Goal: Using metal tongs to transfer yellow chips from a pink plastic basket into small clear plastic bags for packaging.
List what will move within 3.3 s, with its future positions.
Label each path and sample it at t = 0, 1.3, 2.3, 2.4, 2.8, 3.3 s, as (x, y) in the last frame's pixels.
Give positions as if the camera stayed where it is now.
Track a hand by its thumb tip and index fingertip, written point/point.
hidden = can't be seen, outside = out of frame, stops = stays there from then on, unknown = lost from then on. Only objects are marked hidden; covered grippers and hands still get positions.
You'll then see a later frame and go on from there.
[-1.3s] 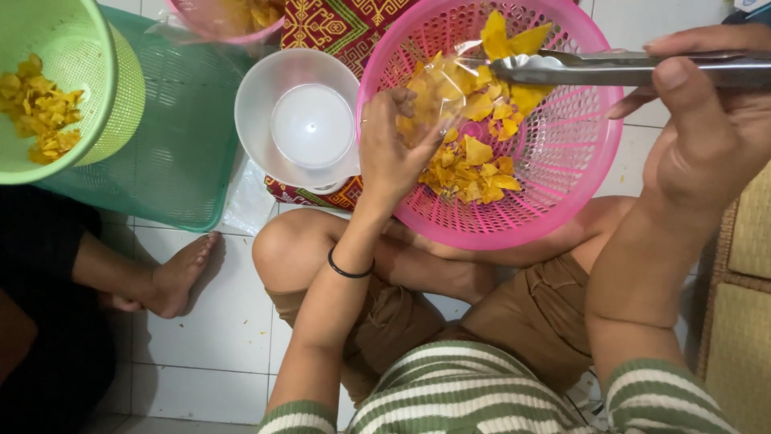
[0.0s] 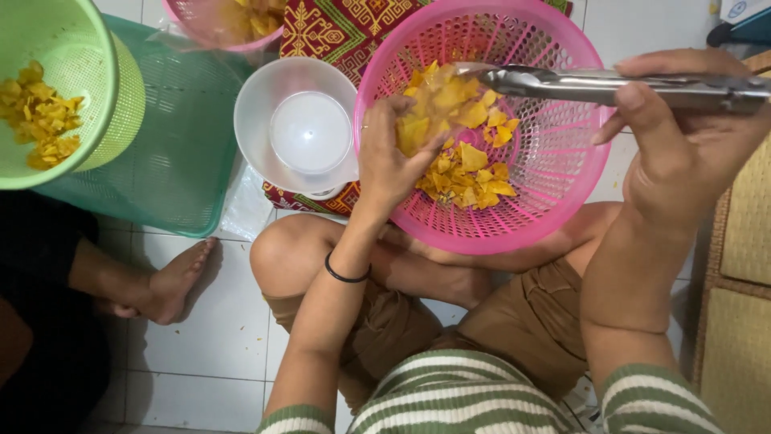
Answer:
metal tongs: (614, 88) (479, 154) (486, 160) (492, 163) (476, 149) (471, 144)
small clear plastic bag of chips: (434, 106) (405, 85) (376, 108) (378, 108) (384, 111) (379, 91)
left hand: (440, 136)/(408, 102) (419, 117)/(394, 103) (407, 116)/(381, 98) (407, 117)/(382, 99) (413, 115)/(390, 99) (410, 109)/(388, 93)
right hand: (626, 85)/(645, 66) (476, 146)/(498, 152) (474, 174)/(492, 127) (481, 179)/(500, 134) (469, 150)/(488, 112) (463, 151)/(480, 109)

